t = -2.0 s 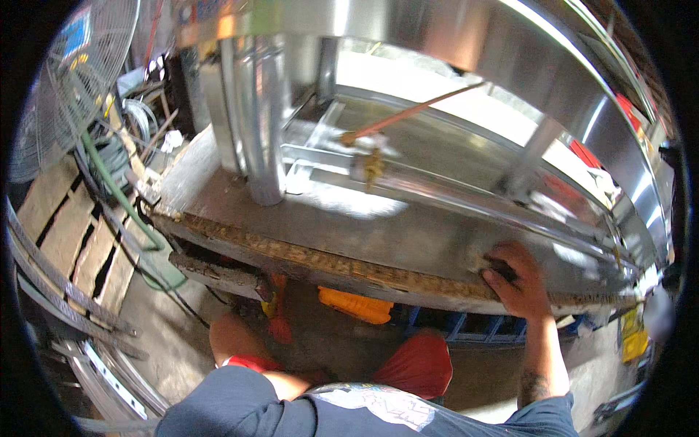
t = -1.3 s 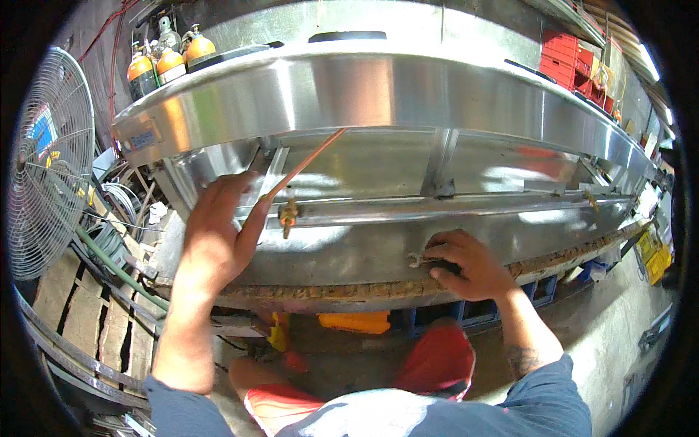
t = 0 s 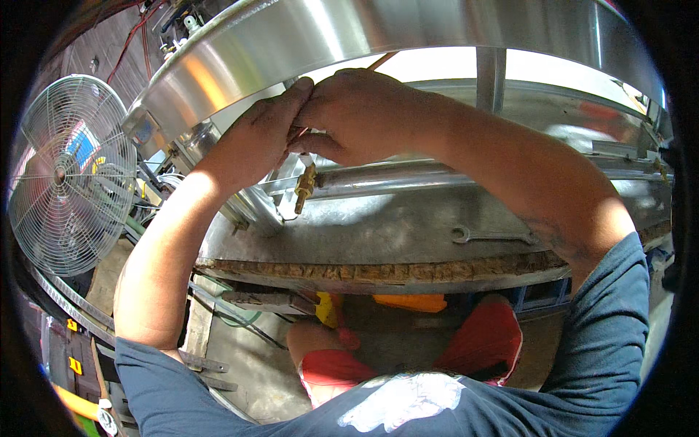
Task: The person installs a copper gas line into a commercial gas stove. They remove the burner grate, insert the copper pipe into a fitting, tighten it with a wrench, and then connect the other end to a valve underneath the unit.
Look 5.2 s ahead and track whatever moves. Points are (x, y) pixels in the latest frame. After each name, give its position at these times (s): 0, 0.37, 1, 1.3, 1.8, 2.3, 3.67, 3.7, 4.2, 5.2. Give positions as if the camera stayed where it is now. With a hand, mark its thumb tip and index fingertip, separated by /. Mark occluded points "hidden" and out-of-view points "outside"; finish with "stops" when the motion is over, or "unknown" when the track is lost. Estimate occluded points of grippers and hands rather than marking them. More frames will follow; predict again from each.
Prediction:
copper gas pipe with brass nut: (303, 128) (289, 138) (297, 111) (300, 105) (308, 114) (300, 103) (303, 98) (305, 98) (309, 93) (319, 86)
left hand: (297, 103)/(305, 105) (296, 81)/(305, 113) (284, 116)/(287, 102) (268, 128)/(274, 90) (287, 102)/(297, 83) (273, 88)/(290, 80) (272, 90)/(270, 73) (273, 90)/(267, 72) (283, 80)/(286, 75) (284, 65)/(297, 103)
right hand: (299, 148)/(290, 145) (295, 149)/(294, 138) (296, 126)/(295, 103) (301, 123)/(300, 103) (293, 141)/(296, 126) (288, 124)/(291, 109) (279, 117)/(284, 98) (279, 117)/(285, 98) (285, 111)/(281, 95) (298, 102)/(322, 89)

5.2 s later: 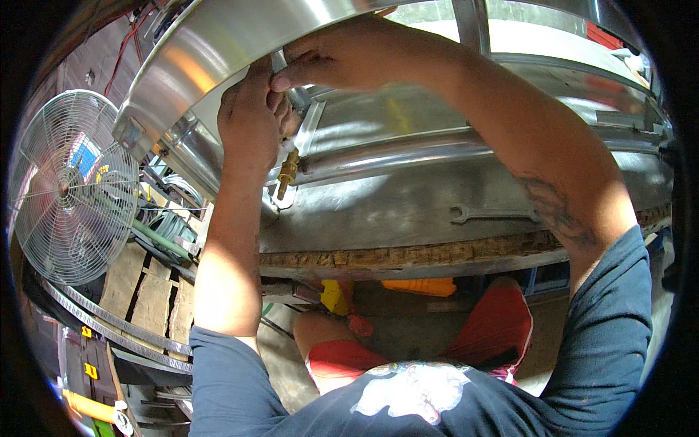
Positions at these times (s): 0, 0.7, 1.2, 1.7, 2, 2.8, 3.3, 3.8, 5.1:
copper gas pipe with brass nut: (291, 71) hidden hidden (271, 87) (271, 88) (268, 110) (273, 115) (273, 111) (291, 84)
left hand: (257, 55)/(273, 90) (269, 65)/(283, 94) (270, 58)/(291, 88) (286, 139)/(292, 127) (273, 113)/(285, 117) (279, 113)/(281, 127) (284, 107)/(287, 131) (292, 116)/(287, 124) (160, 31)/(163, 28)
right hand: (271, 89)/(299, 74) (274, 93)/(307, 75) (271, 87)/(286, 60) (272, 87)/(292, 76) (286, 84)/(305, 78) (273, 99)/(282, 94) (275, 100)/(288, 92) (275, 103)/(289, 106) (281, 155)/(298, 139)

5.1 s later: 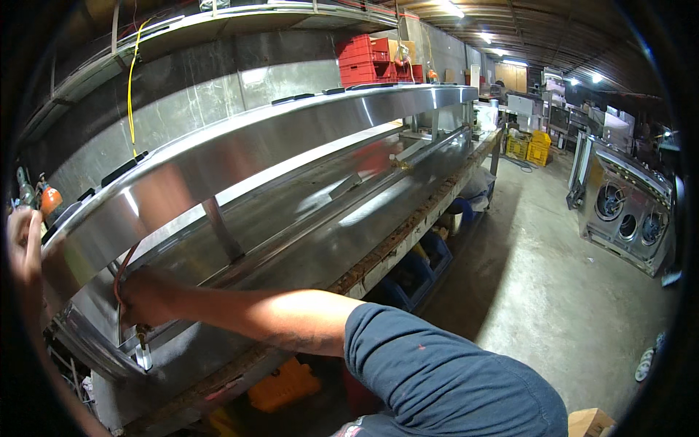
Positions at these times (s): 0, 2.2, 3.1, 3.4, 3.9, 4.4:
steel open-end wrench: (286, 304) (286, 304) (158, 282) (137, 288) (128, 290) (150, 291)
left hand: (41, 209)/(40, 204) (57, 221)/(64, 210) (57, 206)/(64, 193) (54, 223)/(61, 208) (57, 223)/(60, 196) (54, 211)/(61, 214)
right hand: (131, 324)/(138, 310) (242, 312)/(236, 297) (158, 279)/(158, 274) (152, 294)/(147, 294) (144, 294)/(131, 296) (162, 281)/(157, 277)

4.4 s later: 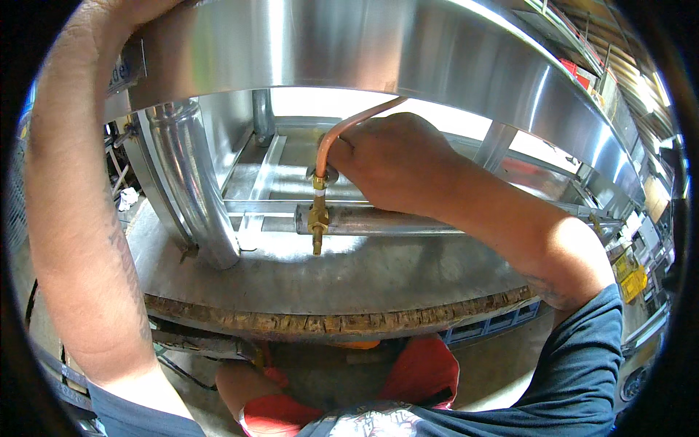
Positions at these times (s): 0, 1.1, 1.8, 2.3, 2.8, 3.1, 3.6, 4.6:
steel open-end wrench: (325, 164) (339, 160) (347, 160) (370, 179) (370, 171) (337, 169) (332, 170) (359, 164)
right hand: (356, 164)/(348, 155) (366, 157)/(355, 149) (369, 160)/(356, 150) (388, 190)/(391, 179) (397, 177)/(377, 161) (356, 164)/(332, 151) (354, 168)/(341, 160) (375, 165)/(361, 150)

